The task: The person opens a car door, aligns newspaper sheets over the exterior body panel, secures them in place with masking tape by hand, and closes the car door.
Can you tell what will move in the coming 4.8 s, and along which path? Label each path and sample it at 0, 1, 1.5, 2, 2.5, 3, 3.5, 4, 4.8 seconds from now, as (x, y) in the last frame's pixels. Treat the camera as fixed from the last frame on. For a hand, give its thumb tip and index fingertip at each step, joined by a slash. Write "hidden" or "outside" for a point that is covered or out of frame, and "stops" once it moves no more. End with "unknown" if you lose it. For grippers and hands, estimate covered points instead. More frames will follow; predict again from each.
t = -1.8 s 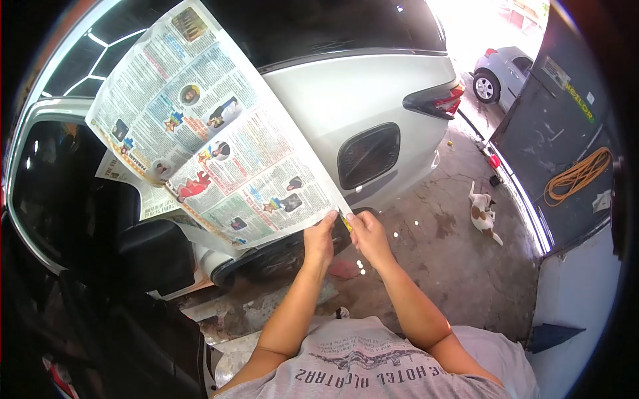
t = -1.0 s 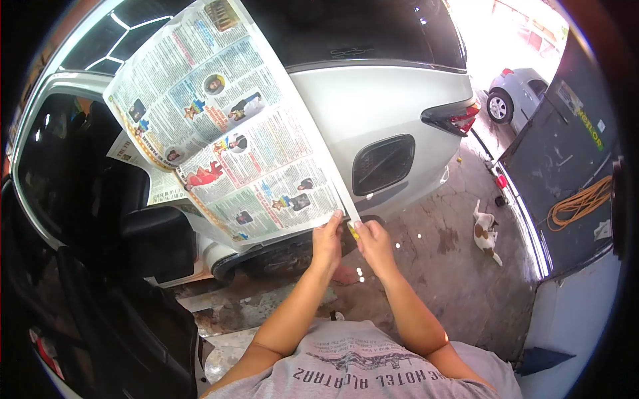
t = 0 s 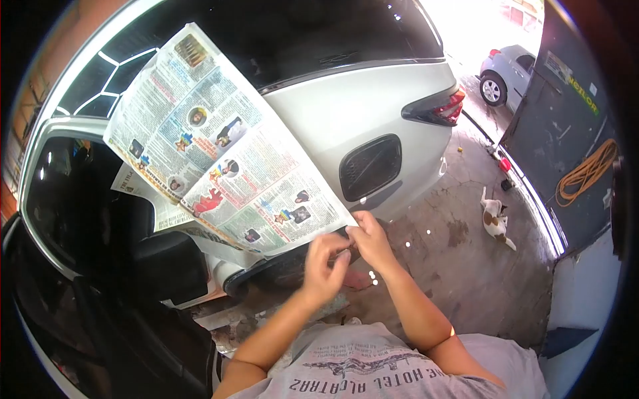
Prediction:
newspaper sheet with colorful pictures: (220, 157) (209, 147) (335, 275) (267, 274) (195, 274) (191, 259) (202, 257) (202, 257) (218, 258)
masking tape roll: hidden (359, 212) (493, 215) (367, 284) (289, 268) (273, 266) (273, 264) hidden hidden
left hand: (345, 253)/(346, 245) (283, 139)/(294, 145) (268, 259)/(270, 254) (200, 264)/(200, 263) (237, 275)/(237, 274) (236, 244)/(235, 239) (237, 241)/(234, 237) (241, 234)/(231, 229) (249, 265)/(256, 253)
right hand: (349, 228)/(349, 220) (347, 238)/(354, 243) (472, 246)/(474, 239) (361, 300)/(363, 297) (268, 280)/(272, 272) (260, 266)/(261, 274) (262, 262)/(263, 273) stops

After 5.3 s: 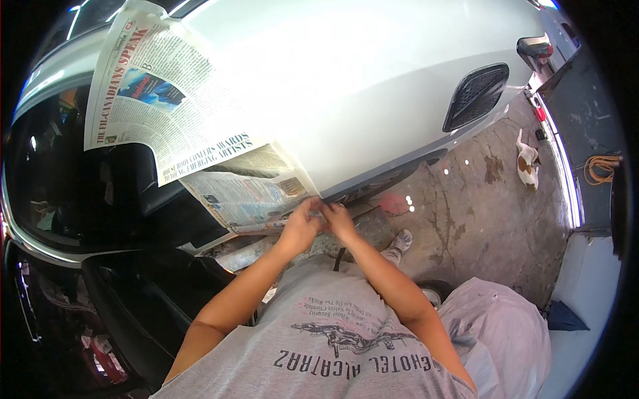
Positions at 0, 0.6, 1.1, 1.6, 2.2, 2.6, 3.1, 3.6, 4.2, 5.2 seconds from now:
newspaper sheet with colorful pictures: (252, 204) (247, 206) (248, 207) (242, 209) (257, 202) (253, 206) (250, 201) (264, 196) stops
masking tape roll: hidden hidden (326, 227) (343, 233) (399, 242) (416, 242) (407, 250) (396, 233) (433, 233) (432, 230)
left hand: (314, 220)/(319, 201) (313, 220)/(317, 198) (315, 226)/(319, 203) (297, 188)/(297, 177) (274, 174)/(250, 162) (260, 157)/(241, 148) (241, 151)/(243, 136) (362, 255)/(357, 242) (417, 257)/(412, 250) (419, 257)/(410, 253)
right hand: (320, 203)/(320, 212) (322, 225)/(319, 222) (322, 214)/(316, 204) (332, 230)/(327, 220) (394, 248)/(395, 232) (411, 251)/(406, 232) (405, 260)/(396, 238) (407, 255)/(396, 230) (441, 260)/(432, 247) (441, 252)/(428, 237)

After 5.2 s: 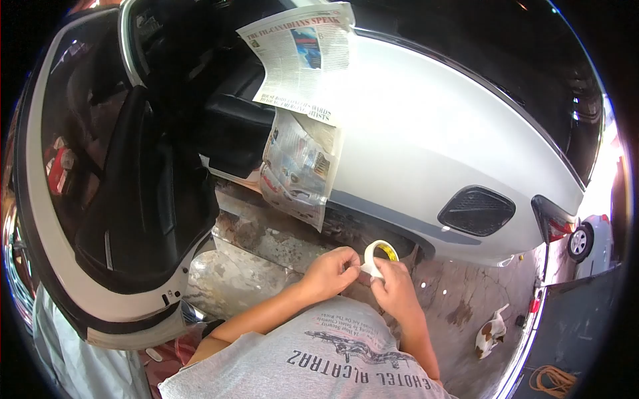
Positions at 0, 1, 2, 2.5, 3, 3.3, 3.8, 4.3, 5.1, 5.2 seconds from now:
masking tape roll: (380, 258) (367, 260) (356, 240) (352, 242) (362, 250) (372, 246) (376, 240) (351, 241) (348, 88) (338, 95)
left hand: (359, 268)/(355, 263) (309, 137)/(309, 133) (302, 136)/(300, 136) (333, 245)/(333, 241) (342, 253)/(341, 249) (351, 245)/(350, 243) (356, 232)/(355, 226) (338, 229)/(337, 229) (323, 200)/(323, 203) (324, 200)/(324, 204)
right hand: (375, 280)/(374, 261) (358, 270)/(363, 259) (346, 255)/(353, 238) (343, 257)/(347, 245) (350, 264)/(357, 252) (357, 258)/(365, 245) (361, 249)/(375, 236) (345, 254)/(357, 232) (342, 72)/(343, 56) (332, 80)/(332, 64)

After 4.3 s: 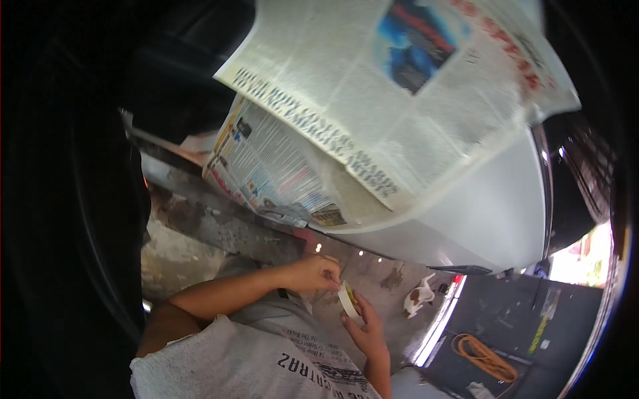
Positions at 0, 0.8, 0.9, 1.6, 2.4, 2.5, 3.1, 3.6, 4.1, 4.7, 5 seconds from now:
masking tape roll: (349, 301) (496, 279) (481, 289) (486, 284) (464, 310) (466, 304) (470, 285) (492, 283) (520, 274) (524, 270) (525, 269)
left hand: (336, 289)/(333, 286) (303, 225)/(301, 227) (304, 225)/(302, 227) (307, 222)/(304, 225) (296, 238)/(291, 228) (301, 249)/(301, 230) (302, 248)/(307, 228) (305, 248)/(309, 231) (309, 246)/(313, 231) (316, 247)/(320, 232) (322, 250)/(325, 233)
right hand: (344, 316)/(356, 291) (523, 327)/(540, 276) (509, 340)/(526, 291) (506, 323)/(523, 281) (481, 348)/(490, 316) (485, 344)/(492, 310) (496, 316)/(498, 277) (526, 299)/(505, 276) (536, 271)/(510, 255) (543, 256)/(512, 255) (543, 255)/(513, 253)

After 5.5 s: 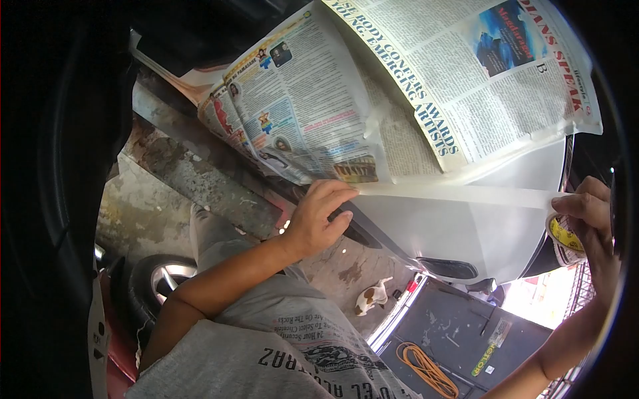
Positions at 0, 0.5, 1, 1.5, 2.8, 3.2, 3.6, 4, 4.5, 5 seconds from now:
masking tape roll: (567, 233) (570, 225) (574, 212) (574, 204) hidden hidden hidden hidden (590, 170) (608, 214)
left hand: (345, 215)/(355, 192) (359, 219)/(369, 192) (373, 229)/(385, 193) (382, 241)/(391, 195) (408, 252)/(416, 201) (434, 262)/(443, 200) (448, 260)/(459, 199) (451, 246)/(471, 195) (454, 247)/(468, 197) (440, 243)/(460, 202)
right hand: (573, 210)/(566, 210) (578, 205)/(561, 197) (577, 193)/(564, 184) (568, 187)/(564, 189) (571, 174)/(569, 172) (571, 170)/(569, 171) (577, 168)/(574, 170) (558, 183)/(561, 163) (571, 212)/(573, 208) (568, 238)/(588, 209)

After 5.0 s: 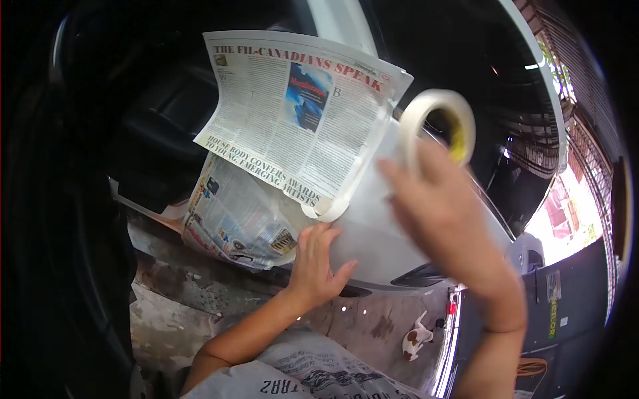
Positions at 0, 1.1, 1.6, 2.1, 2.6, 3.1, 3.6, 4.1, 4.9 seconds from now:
masking tape roll: (437, 132) (400, 115) (386, 91) (393, 89) (394, 90) (410, 86) (362, 313) hidden hidden
left hand: (350, 261)/(337, 227) (343, 260)/(336, 225) (346, 262)/(337, 228) (355, 255)/(343, 209) (362, 243)/(349, 193) (373, 194)/(364, 149) (396, 164)/(380, 131) (455, 395)/(452, 394) outside
right hand: (406, 192)/(390, 161) (382, 170)/(389, 160) (375, 141)/(379, 137) (377, 138)/(379, 133) (377, 138)/(378, 134) (388, 133)/(378, 110) (365, 344)/(351, 345) (315, 343)/(309, 343) (319, 362)/(316, 361)

